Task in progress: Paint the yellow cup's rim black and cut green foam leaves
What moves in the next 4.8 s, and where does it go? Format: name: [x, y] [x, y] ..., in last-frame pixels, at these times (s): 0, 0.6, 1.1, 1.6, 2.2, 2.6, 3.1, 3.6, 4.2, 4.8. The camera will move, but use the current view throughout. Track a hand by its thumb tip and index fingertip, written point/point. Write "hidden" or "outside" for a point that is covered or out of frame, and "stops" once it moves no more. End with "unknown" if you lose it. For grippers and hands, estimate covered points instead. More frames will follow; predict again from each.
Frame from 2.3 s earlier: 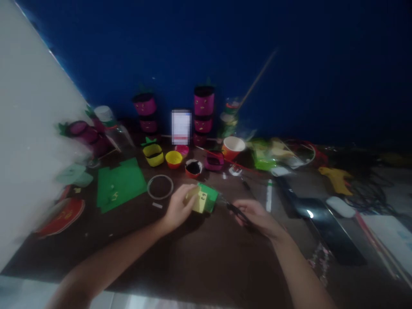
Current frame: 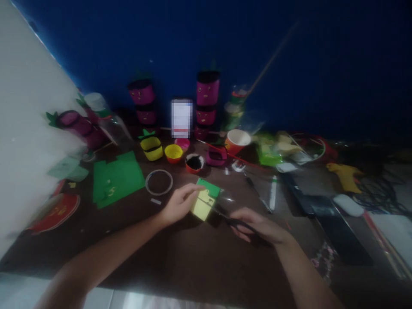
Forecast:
black-handled scissors: [230, 220] [231, 220] [249, 219] [226, 215] [220, 214] [220, 214] [219, 215] [219, 217] stops
yellow foam sheet: [203, 204] [203, 203] [192, 199] [190, 206] [192, 207] [192, 208] [193, 209] [192, 211] stops
left hand: [197, 191]/[205, 190] [198, 191]/[203, 189] [201, 190]/[201, 181] [202, 204]/[203, 194] [203, 205]/[204, 196] [204, 205]/[205, 196] [205, 207]/[206, 197] [205, 209]/[207, 199] [204, 211]/[207, 200] [204, 214]/[207, 201]
right hand: [236, 224]/[236, 230] [235, 225]/[235, 231] [257, 227]/[250, 226] [240, 224]/[235, 224] [230, 223]/[227, 223] [229, 222]/[231, 223] [230, 223]/[235, 223] [229, 225]/[235, 223] stops

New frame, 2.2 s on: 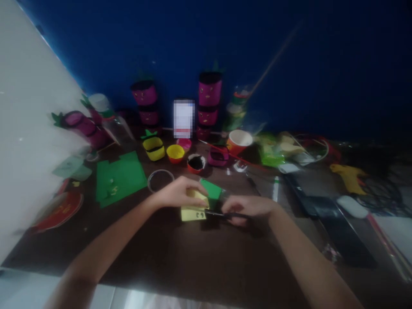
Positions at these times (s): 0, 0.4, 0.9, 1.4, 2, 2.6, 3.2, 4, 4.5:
black-handled scissors: [222, 215] [222, 215] [221, 215] [221, 218] [221, 219] [221, 220] [220, 220] [229, 206] [227, 204]
yellow foam sheet: [194, 207] [194, 208] [195, 209] [194, 211] [194, 212] [194, 213] [193, 214] [191, 185] [192, 184]
left hand: [205, 205]/[206, 196] [206, 205]/[207, 196] [207, 207]/[207, 197] [207, 209]/[208, 199] [206, 211]/[208, 200] [206, 214]/[209, 201] [206, 215]/[209, 202] [198, 177]/[196, 166] [193, 172]/[196, 168]
right hand: [232, 224]/[229, 223] [231, 222]/[233, 223] [231, 223]/[237, 223] [231, 226]/[237, 224] [229, 227]/[236, 225] [229, 227]/[236, 225] [228, 227]/[235, 226] [232, 209]/[233, 217] [238, 208]/[228, 212]

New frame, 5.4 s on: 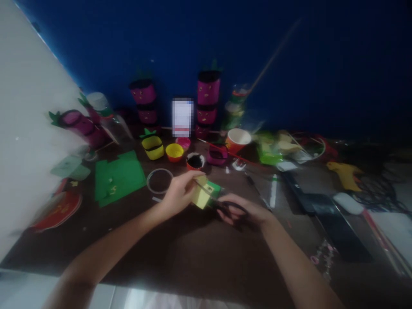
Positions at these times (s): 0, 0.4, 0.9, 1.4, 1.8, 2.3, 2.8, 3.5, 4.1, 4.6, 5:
black-handled scissors: [220, 202] [220, 201] [219, 199] [219, 198] [219, 199] [219, 199] [223, 199] [227, 193] [235, 183] [229, 186] [229, 184]
yellow foam sheet: [201, 193] [201, 191] [201, 186] [200, 184] [199, 185] [201, 188] [202, 192] [200, 195] [200, 197] [204, 198] [162, 188]
left hand: [193, 184]/[203, 176] [193, 184]/[201, 173] [194, 180]/[194, 165] [193, 183]/[189, 165] [193, 182]/[186, 164] [205, 188]/[194, 171] [205, 191]/[204, 184] [203, 190]/[199, 191] [202, 197]/[209, 195] [199, 199]/[210, 191] [125, 183]/[135, 171]
right hand: [229, 208]/[223, 215] [228, 207]/[221, 212] [226, 204]/[219, 209] [221, 200]/[216, 207] [221, 200]/[216, 207] [220, 199]/[217, 208] [226, 200]/[219, 206] [239, 192]/[226, 201] [217, 191]/[224, 186] [215, 194]/[221, 191] [215, 189]/[220, 187]

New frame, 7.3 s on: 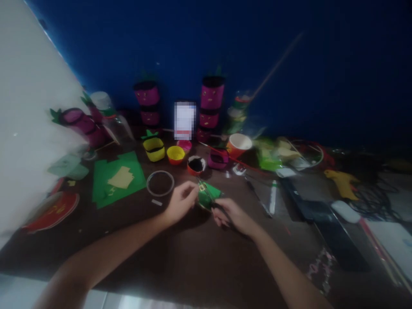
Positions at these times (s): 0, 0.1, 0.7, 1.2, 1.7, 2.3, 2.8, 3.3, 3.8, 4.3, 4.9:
right hand: [210, 208]/[218, 218] [211, 208]/[218, 218] [215, 206]/[217, 217] [219, 205]/[220, 217] [217, 206]/[219, 218] [216, 205]/[219, 217] [213, 206]/[218, 217] stops

